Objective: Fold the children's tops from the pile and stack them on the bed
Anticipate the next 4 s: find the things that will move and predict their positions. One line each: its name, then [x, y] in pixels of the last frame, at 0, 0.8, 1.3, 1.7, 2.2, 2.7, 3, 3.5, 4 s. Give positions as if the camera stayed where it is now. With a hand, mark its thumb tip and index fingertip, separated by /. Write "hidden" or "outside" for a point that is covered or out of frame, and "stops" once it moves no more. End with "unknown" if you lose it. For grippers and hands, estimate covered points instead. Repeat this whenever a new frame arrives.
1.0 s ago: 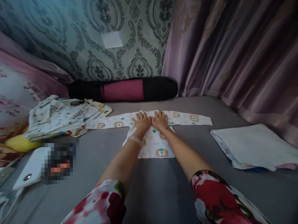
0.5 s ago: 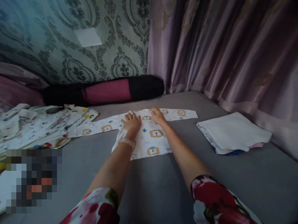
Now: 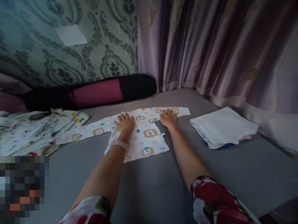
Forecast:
left hand: [132, 117]/[127, 114] [152, 117]/[152, 112] [153, 118]/[153, 112] [156, 118]/[152, 110] [149, 115]/[147, 110] [123, 114]/[122, 113] [125, 120]/[120, 112] [121, 121]/[121, 115] [122, 122]/[122, 117]
right hand: [162, 114]/[163, 111] [177, 113]/[185, 111] [175, 106]/[175, 105] [172, 98]/[172, 98] [153, 101]/[153, 102] [133, 119]/[132, 114] [154, 103]/[151, 104] [135, 122]/[135, 116] [146, 115]/[145, 112]

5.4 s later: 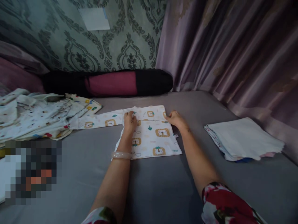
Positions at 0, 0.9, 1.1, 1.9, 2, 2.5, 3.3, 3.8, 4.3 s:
left hand: [134, 117]/[135, 112] [133, 117]/[134, 111] [133, 117]/[134, 111] [133, 117]/[132, 116] [134, 117]/[132, 116] [115, 112]/[115, 112] [91, 122]/[84, 120] [88, 120]/[87, 122] [84, 111]/[83, 118]
right hand: [165, 116]/[168, 117] [147, 112]/[153, 107] [150, 112]/[157, 107] [149, 116]/[153, 110] [146, 117]/[151, 111] [131, 119]/[134, 112] [121, 119]/[120, 116] [119, 118]/[119, 114] [117, 120]/[119, 113]

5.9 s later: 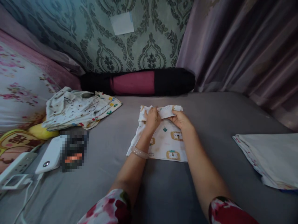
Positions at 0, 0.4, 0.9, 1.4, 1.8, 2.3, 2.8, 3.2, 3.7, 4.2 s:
left hand: [156, 113]/[158, 107] [149, 117]/[150, 110] [140, 123]/[140, 124] [140, 122]/[139, 122] [136, 124]/[136, 123] [152, 112]/[155, 107] [153, 113]/[149, 109] [152, 113]/[147, 109] [152, 113]/[144, 109] [159, 115]/[156, 110]
right hand: [171, 111]/[172, 106] [175, 112]/[176, 108] [175, 111]/[177, 108] [175, 111]/[176, 108] [173, 113]/[175, 109] [162, 115]/[160, 108] [157, 118]/[156, 112] [164, 115]/[166, 110] [174, 113]/[178, 109] [162, 114]/[163, 110]

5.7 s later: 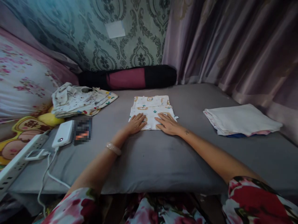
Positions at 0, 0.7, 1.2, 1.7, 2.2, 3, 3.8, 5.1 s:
white lion-print children's top: [152, 113] [152, 113] [153, 113] [152, 109] [152, 106] stops
left hand: [146, 123]/[146, 116] [128, 130]/[133, 128] [130, 123]/[132, 123] [130, 113]/[129, 118] [133, 101]/[134, 103] [134, 97]/[134, 98] [135, 98]/[136, 100] [149, 101]/[147, 98]
right hand: [157, 125]/[155, 118] [178, 130]/[172, 128] [178, 126]/[171, 125] [175, 113]/[173, 113] [172, 100]/[172, 102] [169, 95]/[170, 97] [169, 97]/[171, 98] [150, 101]/[149, 98]

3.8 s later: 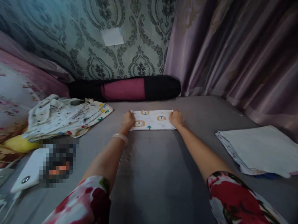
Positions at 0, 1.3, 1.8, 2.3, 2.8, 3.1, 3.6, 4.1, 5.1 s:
left hand: [133, 113]/[133, 115] [148, 118]/[147, 113] [144, 117]/[140, 113] [140, 117]/[135, 114] [138, 117]/[134, 114] [141, 116]/[137, 112] [141, 117]/[138, 114] [147, 119]/[143, 113] [152, 120]/[149, 115]
right hand: [172, 113]/[174, 113] [150, 118]/[149, 113] [154, 117]/[157, 111] [162, 116]/[166, 112] [164, 115]/[169, 112] [161, 115]/[163, 110] [161, 116]/[163, 112] [157, 117]/[159, 112] [154, 118]/[155, 113]

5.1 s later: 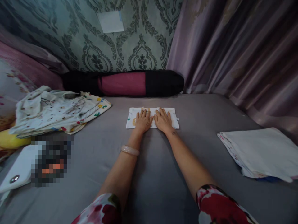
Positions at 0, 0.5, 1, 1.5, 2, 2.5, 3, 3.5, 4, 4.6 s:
left hand: [153, 117]/[149, 112] [148, 115]/[147, 110] [130, 115]/[130, 114] [124, 115]/[123, 114] [124, 116]/[126, 116] [125, 118]/[127, 116] [124, 117]/[127, 118] [123, 115]/[127, 118] [129, 119]/[131, 115] [130, 121]/[132, 116]
right hand: [155, 116]/[156, 110] [154, 114]/[155, 110] [146, 115]/[148, 109] [140, 113]/[142, 108] [139, 115]/[142, 109] [132, 114]/[134, 109] [131, 115]/[134, 110] [127, 117]/[128, 112] [132, 115]/[132, 110] [132, 116]/[132, 111]

